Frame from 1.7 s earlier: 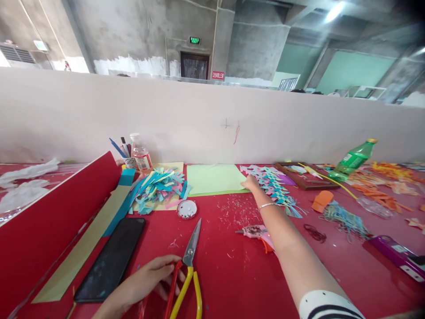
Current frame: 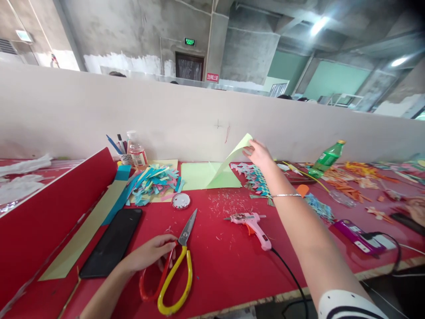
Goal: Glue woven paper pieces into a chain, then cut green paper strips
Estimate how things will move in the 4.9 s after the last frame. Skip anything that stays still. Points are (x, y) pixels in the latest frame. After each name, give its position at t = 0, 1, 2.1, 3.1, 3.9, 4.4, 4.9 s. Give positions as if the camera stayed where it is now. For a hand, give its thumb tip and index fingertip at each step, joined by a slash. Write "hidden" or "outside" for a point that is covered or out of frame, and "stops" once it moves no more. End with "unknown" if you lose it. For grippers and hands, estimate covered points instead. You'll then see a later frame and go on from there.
light green paper sheet: (227, 168) (172, 195) (130, 232) stops
stack of light green paper: (198, 175) (198, 175) (198, 175) (205, 172) (206, 169) (207, 166) (208, 172)
left hand: (180, 243)/(181, 247) (169, 222)/(167, 211) (117, 242)/(115, 238) stops
right hand: (248, 139)/(247, 141) (169, 173)/(166, 172) (212, 186)/(212, 181) (197, 188)/(198, 178) (199, 181)/(200, 178) (201, 173)/(202, 171) (198, 191)/(198, 178)

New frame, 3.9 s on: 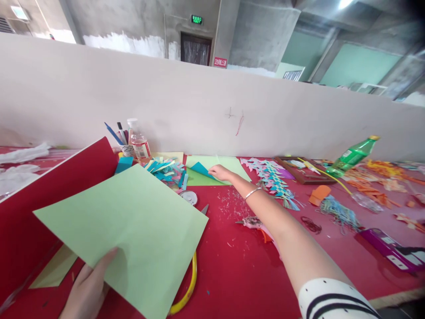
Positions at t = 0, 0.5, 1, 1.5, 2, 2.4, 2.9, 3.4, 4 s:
teal paper sheet: (201, 169) (199, 164) (201, 163) (202, 163) (204, 163) (204, 164) (200, 171) (201, 164) (208, 160)
stack of light green paper: (216, 164) (217, 161) (217, 167) (217, 166) (215, 158) (216, 158) (216, 164) (215, 159) (207, 150)
right hand: (207, 176)/(208, 173) (209, 168)/(210, 166) (206, 188)/(205, 173) (206, 181)/(204, 174) (212, 164)/(214, 165) (213, 162)/(214, 166) (208, 175)/(208, 169) (209, 165)/(211, 166) (217, 159)/(217, 161)

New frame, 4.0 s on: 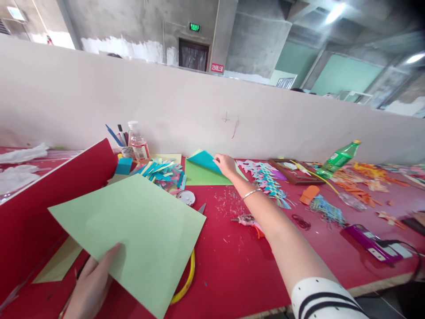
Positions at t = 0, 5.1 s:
teal paper sheet: (205, 161) (214, 158)
right hand: (214, 161)/(214, 163) (243, 172)/(236, 170)

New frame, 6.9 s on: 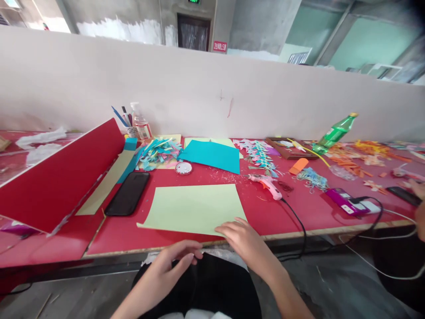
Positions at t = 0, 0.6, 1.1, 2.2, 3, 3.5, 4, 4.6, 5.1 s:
light green paper sheet: (194, 209) (203, 205) (197, 203) (196, 198) (192, 204) (193, 209) (196, 205) (207, 201) (209, 201)
left hand: (191, 254)/(201, 250) (183, 215)/(194, 205) (188, 214)/(192, 198) (189, 193)/(183, 198) (182, 198)/(176, 203) (187, 199)/(180, 206) (174, 200)/(165, 208) (181, 198)/(180, 204) (184, 196)/(184, 204)
right hand: (227, 234)/(213, 233) (222, 208)/(230, 213) (210, 194)/(210, 192) (217, 178)/(214, 179) (227, 183)/(225, 185) (202, 192)/(198, 192) (205, 194)/(205, 197) (195, 190)/(195, 197) (194, 186)/(190, 194)

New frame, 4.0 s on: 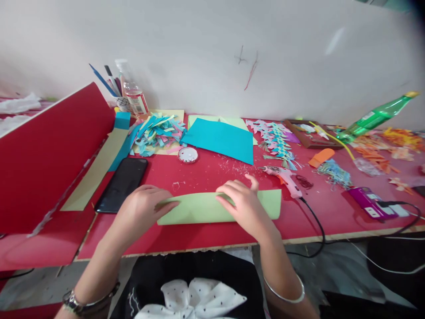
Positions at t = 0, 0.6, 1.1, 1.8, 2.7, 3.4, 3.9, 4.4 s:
light green paper sheet: (205, 208) (219, 205) (222, 207) (221, 203) (223, 205) (226, 214) (218, 219) (217, 238)
left hand: (177, 203)/(166, 210) (187, 199)/(184, 204) (190, 198)/(190, 206) (189, 196)/(187, 204) (186, 201)/(186, 214) (181, 207)/(176, 226) (168, 212)/(167, 229) (192, 218)/(194, 199)
right hand: (217, 196)/(216, 199) (206, 192)/(204, 199) (205, 188)/(198, 197) (202, 186)/(201, 196) (207, 186)/(200, 192) (208, 195)/(205, 202) (228, 202)/(228, 207) (219, 217)/(221, 221)

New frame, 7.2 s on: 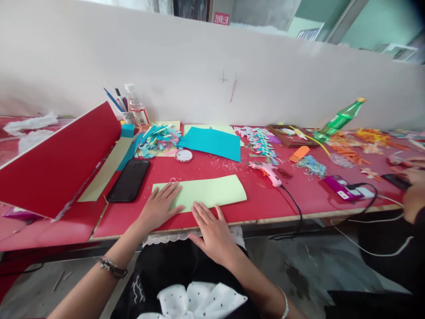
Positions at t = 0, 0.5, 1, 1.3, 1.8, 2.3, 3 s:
light green paper sheet: (199, 193) (199, 195) (199, 194) (199, 211) (230, 207) (198, 238) (192, 230)
left hand: (183, 207)/(182, 186) (183, 209)/(181, 187) (182, 201)/(188, 198) (199, 191)/(194, 194) (147, 176)/(142, 180) (208, 203)/(196, 211) (197, 206)/(194, 209)
right hand: (189, 234)/(190, 207) (246, 216)/(242, 201) (216, 203)/(210, 201) (205, 190)/(209, 197) (241, 185)/(242, 194) (217, 198)/(216, 205) (218, 203)/(214, 203)

